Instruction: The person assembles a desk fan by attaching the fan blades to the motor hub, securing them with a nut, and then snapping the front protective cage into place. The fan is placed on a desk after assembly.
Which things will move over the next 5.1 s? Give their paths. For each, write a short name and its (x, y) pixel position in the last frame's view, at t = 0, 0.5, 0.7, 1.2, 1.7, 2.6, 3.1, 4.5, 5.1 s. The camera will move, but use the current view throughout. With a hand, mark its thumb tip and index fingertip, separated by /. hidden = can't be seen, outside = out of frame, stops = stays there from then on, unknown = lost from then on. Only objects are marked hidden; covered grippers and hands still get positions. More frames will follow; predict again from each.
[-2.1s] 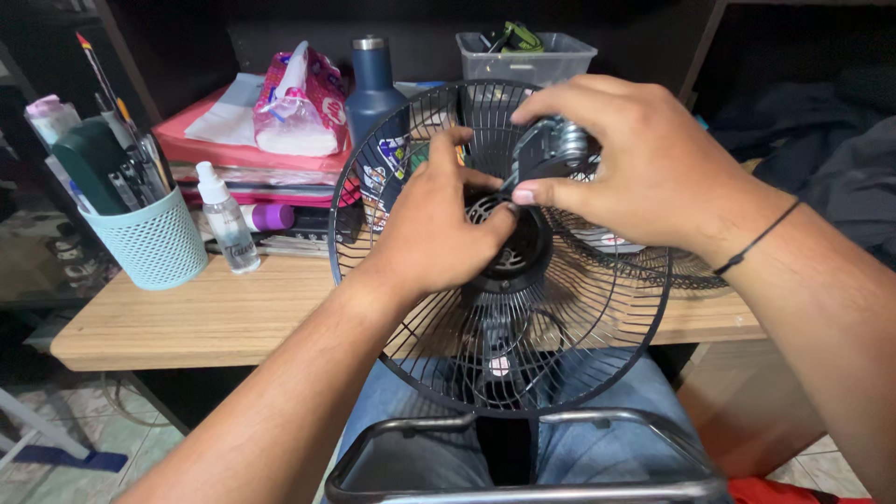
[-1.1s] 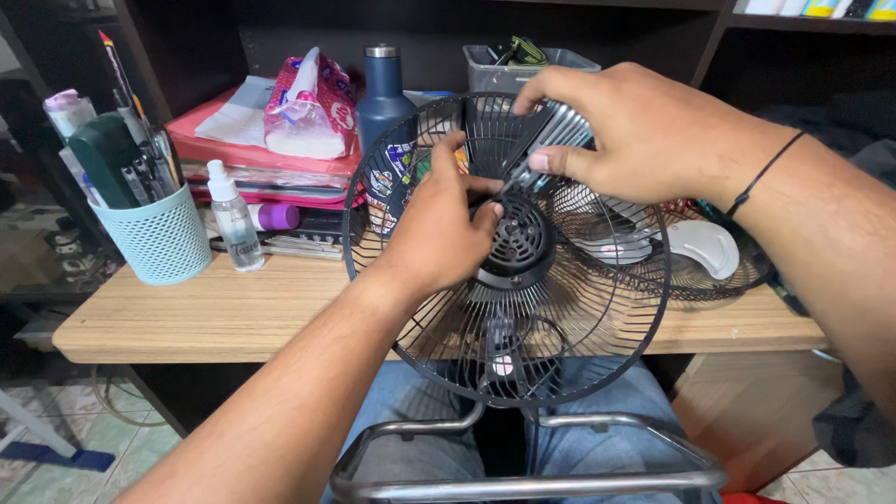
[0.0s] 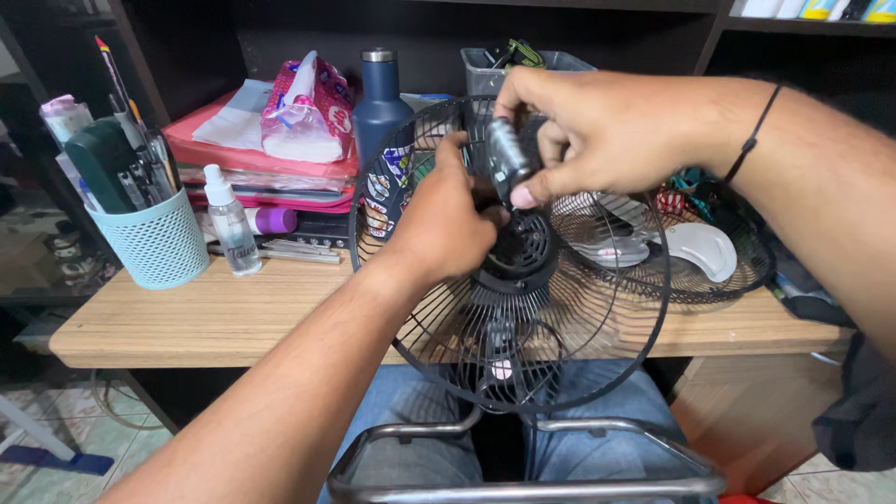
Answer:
black and silver folding multi-tool: (508, 158) (503, 142) (503, 144) (520, 130) (528, 130) (500, 143) (514, 144) (518, 142) (514, 133)
left hand: (499, 216)/(458, 133) (494, 214)/(458, 132) (493, 216)/(464, 132) (495, 212)/(478, 126) (496, 214)/(481, 131) (500, 216)/(481, 151) (493, 216)/(481, 151) (487, 214)/(477, 149) (487, 215)/(477, 138)
right hand: (528, 202)/(517, 127) (478, 138)/(479, 103) (507, 117)/(513, 102) (500, 155)/(513, 129) (513, 104)/(502, 43) (484, 108)/(471, 98) (489, 146)/(492, 118) (503, 178)/(508, 102) (517, 146)/(504, 72)

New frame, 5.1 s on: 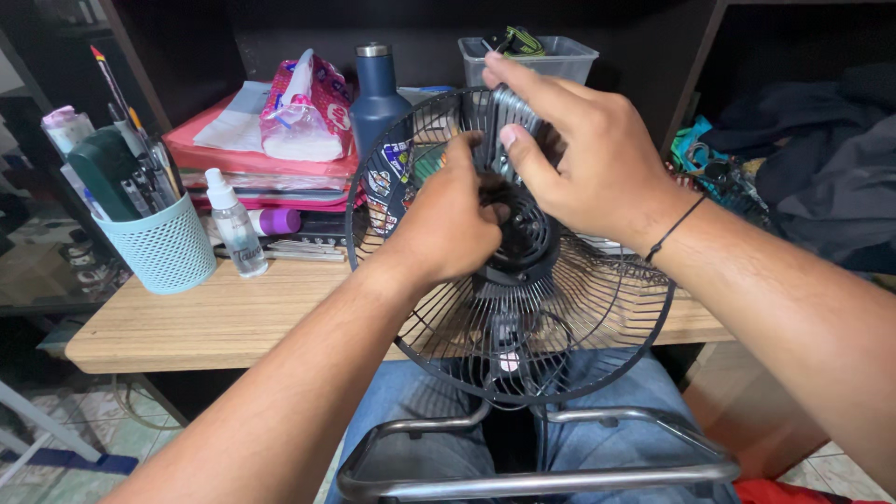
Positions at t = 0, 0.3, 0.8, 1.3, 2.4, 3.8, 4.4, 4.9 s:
black and silver folding multi-tool: (512, 129) (504, 134) (509, 135) (500, 133) (506, 129) (533, 134) (519, 128) (520, 138)
left hand: (489, 212)/(476, 135) (494, 213)/(475, 138) (487, 212)/(470, 133) (497, 211)/(470, 129) (497, 213)/(472, 128) (502, 211)/(429, 130) stops
right hand: (516, 142)/(501, 67) (514, 152)/(474, 80) (504, 124)/(490, 65) (519, 159)/(473, 67) (485, 160)/(490, 89) (526, 165)/(519, 110) (519, 134)/(517, 76) (525, 172)/(516, 103)

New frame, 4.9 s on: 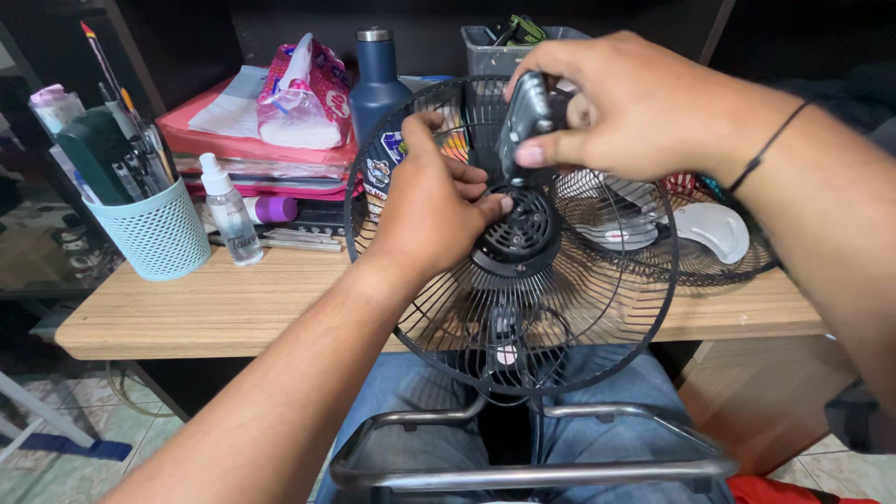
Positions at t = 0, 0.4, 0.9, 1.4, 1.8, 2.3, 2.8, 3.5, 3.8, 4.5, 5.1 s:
black and silver folding multi-tool: (526, 126) (533, 120) (534, 124) (549, 130) (534, 130) (566, 128) (619, 156) (597, 227) (596, 226) (602, 225) (595, 230)
left hand: (505, 203)/(436, 122) (507, 200)/(439, 126) (509, 200)/(444, 125) (508, 201)/(447, 126) (507, 203)/(447, 130) (504, 203)/(457, 140) (520, 266)/(498, 224) (511, 270)/(501, 241) (512, 270)/(502, 243) (511, 270)/(506, 241) (510, 272)/(509, 242)
right hand: (530, 161)/(523, 90) (505, 128)/(555, 96) (533, 84)/(548, 42) (536, 166)/(533, 101) (499, 105)/(590, 125) (527, 126)/(568, 97) (610, 157)/(621, 106) (595, 251)/(594, 188) (589, 247)/(597, 188) (577, 207)/(615, 215) (574, 212)/(619, 237)

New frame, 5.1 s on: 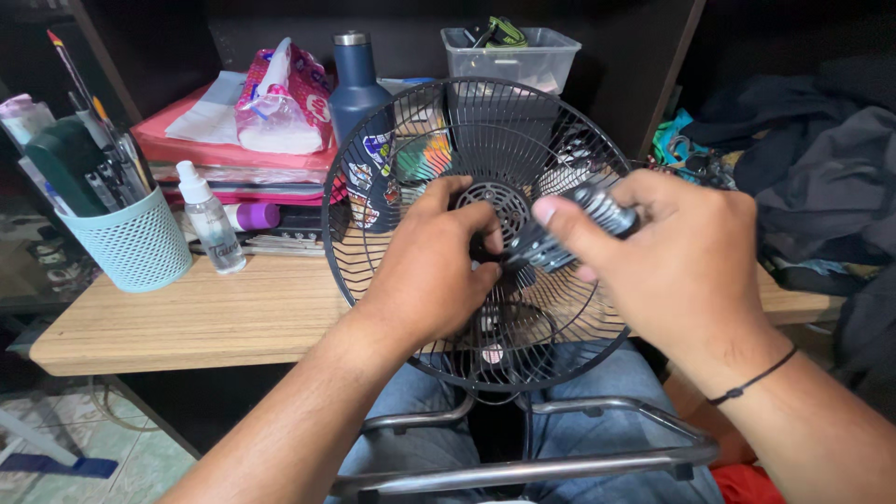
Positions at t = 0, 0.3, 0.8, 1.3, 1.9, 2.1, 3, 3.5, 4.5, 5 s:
black and silver folding multi-tool: (571, 228) (555, 234) (529, 236) (528, 218) (488, 217) (496, 208) (486, 211) (495, 223) (550, 241) (546, 249)
left hand: (491, 272)/(489, 242) (492, 271)/(509, 229) (483, 275)/(461, 227) (480, 280)/(458, 259) (478, 281)/(459, 214) (467, 275)/(450, 187) (468, 272)/(469, 235) (477, 271)/(479, 200) (368, 248)/(394, 250) (387, 259)/(411, 252)
right hand: (550, 212)/(595, 234) (547, 259)/(551, 187) (544, 279)/(499, 197) (520, 257)/(532, 194) (489, 232)/(476, 189) (477, 246)/(474, 190) (458, 261)/(450, 183) (454, 209)/(446, 185) (535, 289)/(515, 238) (548, 299)/(542, 214)

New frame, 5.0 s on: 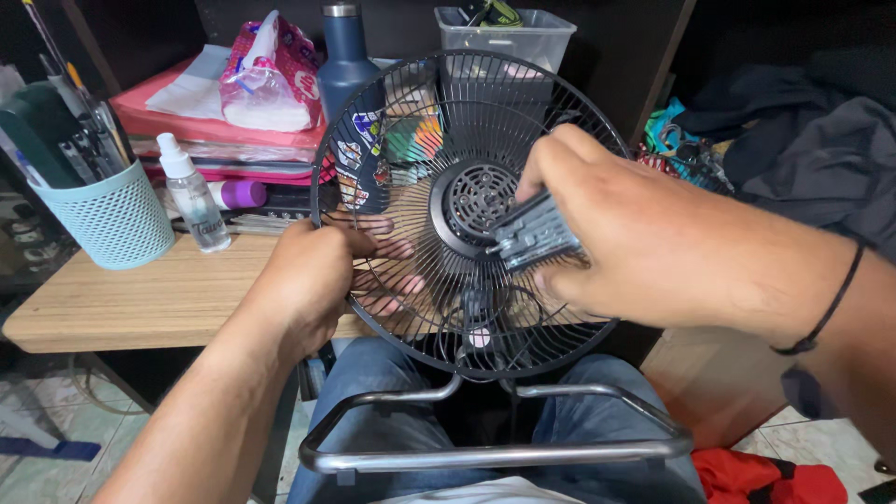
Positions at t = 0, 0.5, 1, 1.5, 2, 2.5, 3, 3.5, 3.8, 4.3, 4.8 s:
black desk fan with wire cage and metal stand: (479, 213) (493, 216) (504, 217) (499, 218) stops
black and silver folding multi-tool: (536, 232) (545, 235) (591, 229) (569, 249) (569, 263) (579, 262) (595, 247) (594, 255) (575, 257) (577, 225) (574, 244)
left hand: (374, 241)/(399, 234) (395, 241)/(424, 231) (399, 233)/(428, 219) (414, 221)/(442, 204) (400, 235)/(433, 208) (403, 235)/(441, 218) (409, 232)/(443, 225) (403, 234)/(429, 205) (409, 238)/(436, 207) (407, 233)/(444, 225) (407, 233)/(442, 224)
right hand: (537, 283)/(533, 196) (478, 278)/(477, 182) (569, 259)/(585, 189) (555, 188)/(572, 180) (570, 228)/(568, 224) (547, 291)/(547, 220) (565, 258)/(587, 194) (589, 295)/(590, 221) (559, 190)/(638, 274) (564, 208)/(593, 198) (540, 257)/(614, 238)

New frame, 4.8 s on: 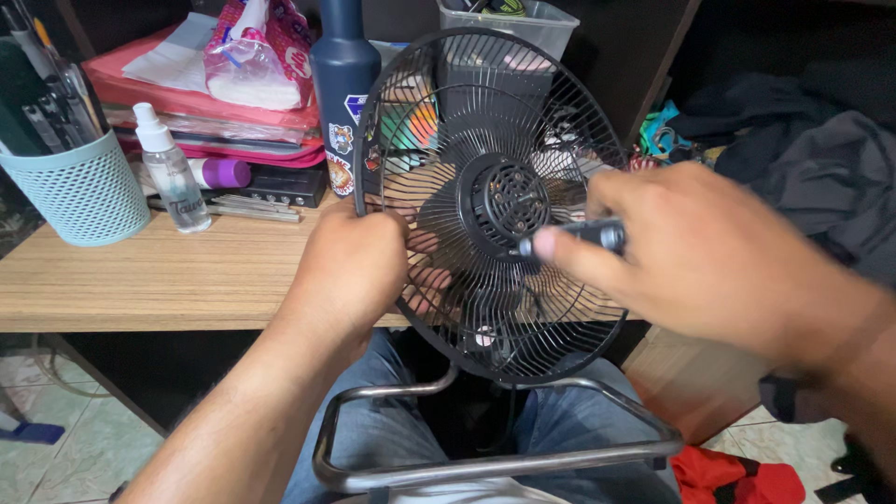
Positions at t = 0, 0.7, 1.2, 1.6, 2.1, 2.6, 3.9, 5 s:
black desk fan with wire cage and metal stand: (501, 207) (503, 202) (502, 204) (498, 205) (501, 209) (501, 208) (486, 203) (482, 206)
black and silver folding multi-tool: (578, 239) (590, 242) (579, 228) (586, 249) (580, 246) (593, 259) (555, 260) (558, 242)
left hand: (409, 219)/(444, 213) (411, 216)/(447, 205) (404, 217)/(437, 202) (397, 219)/(428, 204) (405, 222)/(438, 209) (411, 218)/(440, 202) (387, 234)/(416, 211) (387, 233)/(416, 209)
right hand: (545, 251)/(618, 235) (589, 201)/(590, 199) (570, 203)/(606, 244) (573, 312)/(564, 228) (557, 218)/(593, 247) (583, 213)/(583, 231) (544, 227)/(540, 239) (553, 275)/(509, 218)

